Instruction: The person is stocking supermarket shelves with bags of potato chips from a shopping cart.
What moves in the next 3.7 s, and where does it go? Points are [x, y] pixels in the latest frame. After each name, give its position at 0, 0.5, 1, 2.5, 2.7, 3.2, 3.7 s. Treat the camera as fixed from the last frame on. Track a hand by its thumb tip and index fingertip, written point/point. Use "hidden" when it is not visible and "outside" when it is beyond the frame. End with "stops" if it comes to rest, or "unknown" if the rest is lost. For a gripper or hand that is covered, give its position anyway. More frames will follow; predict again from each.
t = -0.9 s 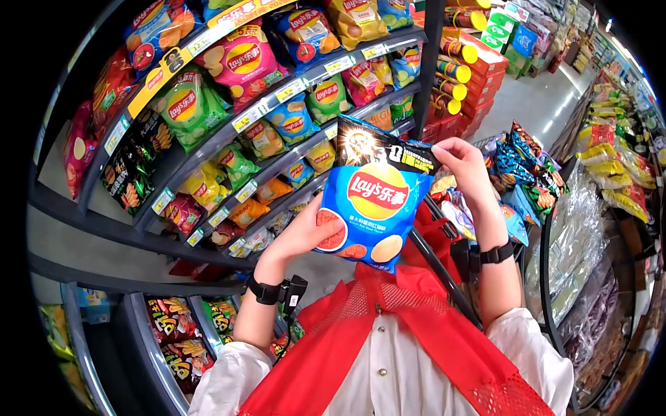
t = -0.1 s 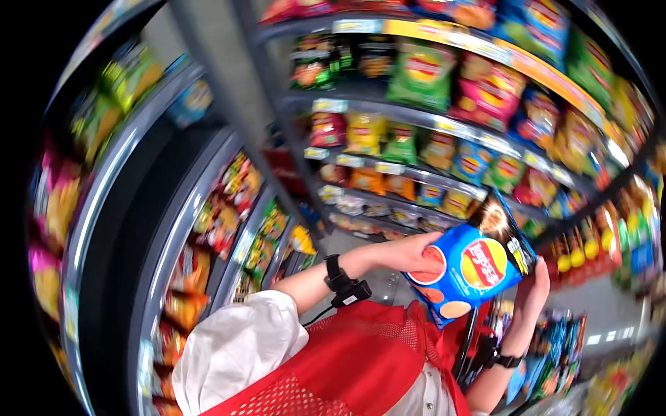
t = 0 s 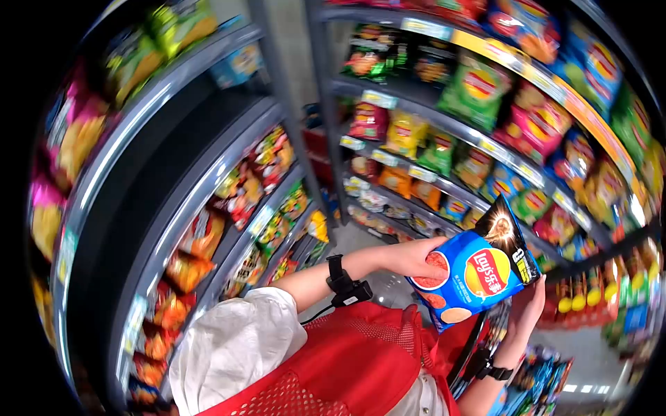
blue Lay's chip bag: [479, 269] [350, 197] [197, 202] [220, 258] [263, 263] [514, 360] outside
left hand: [444, 275]/[455, 247] [322, 238]/[317, 209] [192, 271]/[196, 255] [213, 309]/[215, 293] [238, 303]/[241, 292] [467, 355]/[477, 348] [490, 405]/[506, 412]
right hand: [544, 273]/[533, 262] [381, 239]/[378, 222] [229, 223]/[236, 208] [248, 285]/[255, 271] [300, 306]/[311, 289] outside/[505, 406] outside

